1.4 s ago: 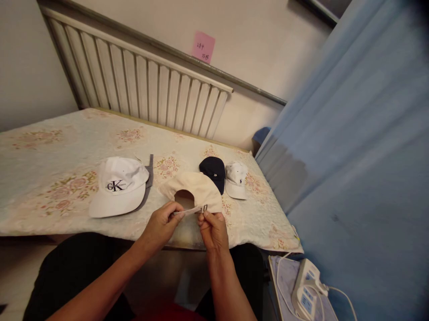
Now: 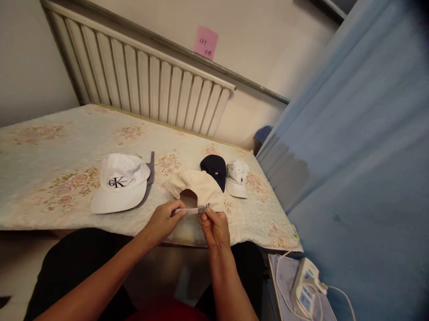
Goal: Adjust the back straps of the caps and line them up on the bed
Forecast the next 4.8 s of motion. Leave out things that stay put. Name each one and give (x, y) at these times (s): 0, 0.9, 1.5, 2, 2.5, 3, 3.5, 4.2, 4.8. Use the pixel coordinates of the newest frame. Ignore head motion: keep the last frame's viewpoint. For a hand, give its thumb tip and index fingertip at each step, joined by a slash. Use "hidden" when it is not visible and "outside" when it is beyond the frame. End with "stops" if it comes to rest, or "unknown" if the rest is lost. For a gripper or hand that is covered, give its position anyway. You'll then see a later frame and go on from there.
left hand: (186, 211)/(184, 216) (191, 210)/(188, 216) (193, 212)/(189, 219) (194, 213)/(191, 219) (194, 215)/(193, 221) (192, 214)/(189, 218) (190, 214)/(187, 216) (192, 216)/(189, 219) (187, 216)/(190, 212)
right hand: (205, 207)/(209, 210) (201, 211)/(203, 208) (200, 211)/(203, 207) (198, 212)/(202, 205) (199, 212)/(203, 206) (198, 212)/(201, 207) (200, 212)/(204, 208) (195, 216)/(200, 212) (198, 215)/(204, 210)

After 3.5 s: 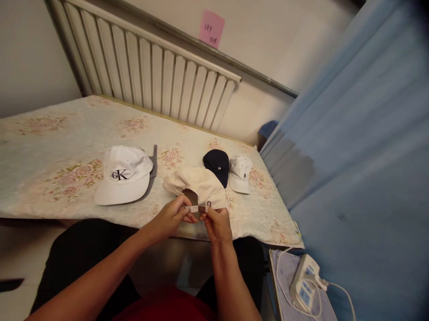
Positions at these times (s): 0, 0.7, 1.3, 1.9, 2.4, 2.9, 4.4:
right hand: (203, 206)/(207, 203) (198, 210)/(203, 206) (201, 209)/(207, 204) (198, 211)/(203, 205) (196, 212)/(200, 204) (197, 213)/(201, 204) (201, 213)/(205, 208)

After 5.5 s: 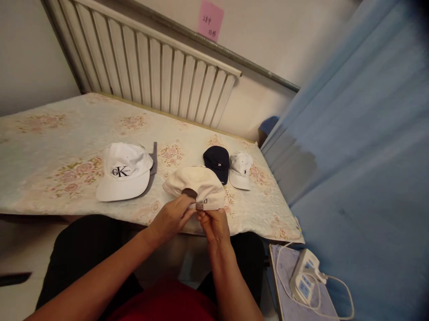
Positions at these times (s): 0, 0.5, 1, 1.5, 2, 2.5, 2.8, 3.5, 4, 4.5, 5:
left hand: (193, 208)/(195, 207) (193, 210)/(196, 204) (194, 210)/(198, 205) (193, 208)/(196, 205) (193, 208)/(196, 206) (194, 209)/(197, 209) (192, 210)/(197, 207) (175, 202)/(175, 197) (176, 190)/(186, 188) (171, 188)/(177, 181) (178, 191)/(184, 187)

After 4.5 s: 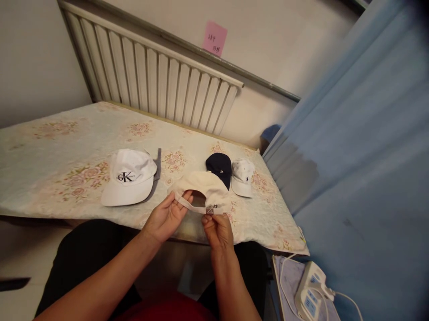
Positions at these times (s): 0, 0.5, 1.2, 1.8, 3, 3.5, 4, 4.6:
left hand: (175, 194)/(181, 187) (181, 198)/(188, 193) (202, 213)/(198, 217) (202, 213)/(199, 215) (203, 211)/(200, 209) (201, 210)/(199, 211) (202, 210)/(199, 212) (210, 202)/(209, 204)
right hand: (208, 213)/(215, 207) (209, 212)/(214, 209) (206, 213)/(209, 215) (205, 213)/(207, 216) (202, 214)/(206, 207) (201, 213)/(203, 208) (202, 212)/(203, 210) (214, 205)/(214, 203)

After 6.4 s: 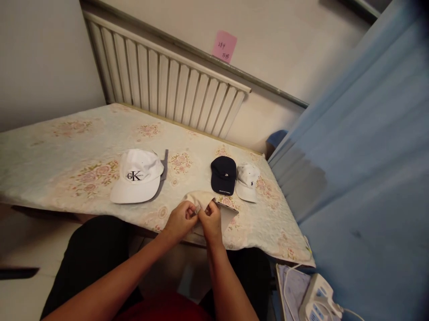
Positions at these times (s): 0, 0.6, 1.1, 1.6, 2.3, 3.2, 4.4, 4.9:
left hand: (197, 216)/(195, 214) (196, 219)/(191, 218) (199, 221)/(195, 218) (194, 214)/(191, 220) (194, 218)/(190, 221) stops
right hand: (199, 209)/(198, 202) (196, 215)/(198, 206) (197, 216)/(197, 209) (199, 215)/(199, 208) (198, 217)/(198, 209) (197, 217)/(198, 210) stops

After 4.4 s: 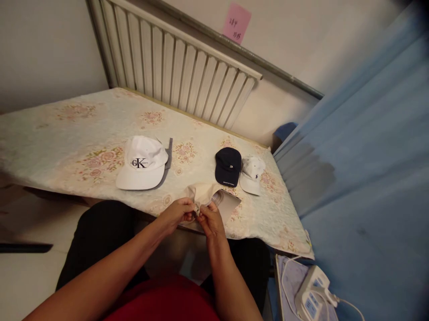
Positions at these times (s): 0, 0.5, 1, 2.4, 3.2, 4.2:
beige baseball cap: (211, 197) (211, 197) (211, 197) (210, 197) (208, 189) (202, 185)
left hand: (198, 209)/(194, 209) (198, 209)/(191, 210) (197, 205)/(191, 210) (195, 208)/(192, 212) (180, 199)/(186, 190) (182, 186)/(185, 186)
right hand: (199, 205)/(201, 201) (199, 206)/(201, 201) (201, 207)/(201, 201) (198, 206)/(200, 211) (206, 186)/(210, 188) (190, 174)/(188, 182)

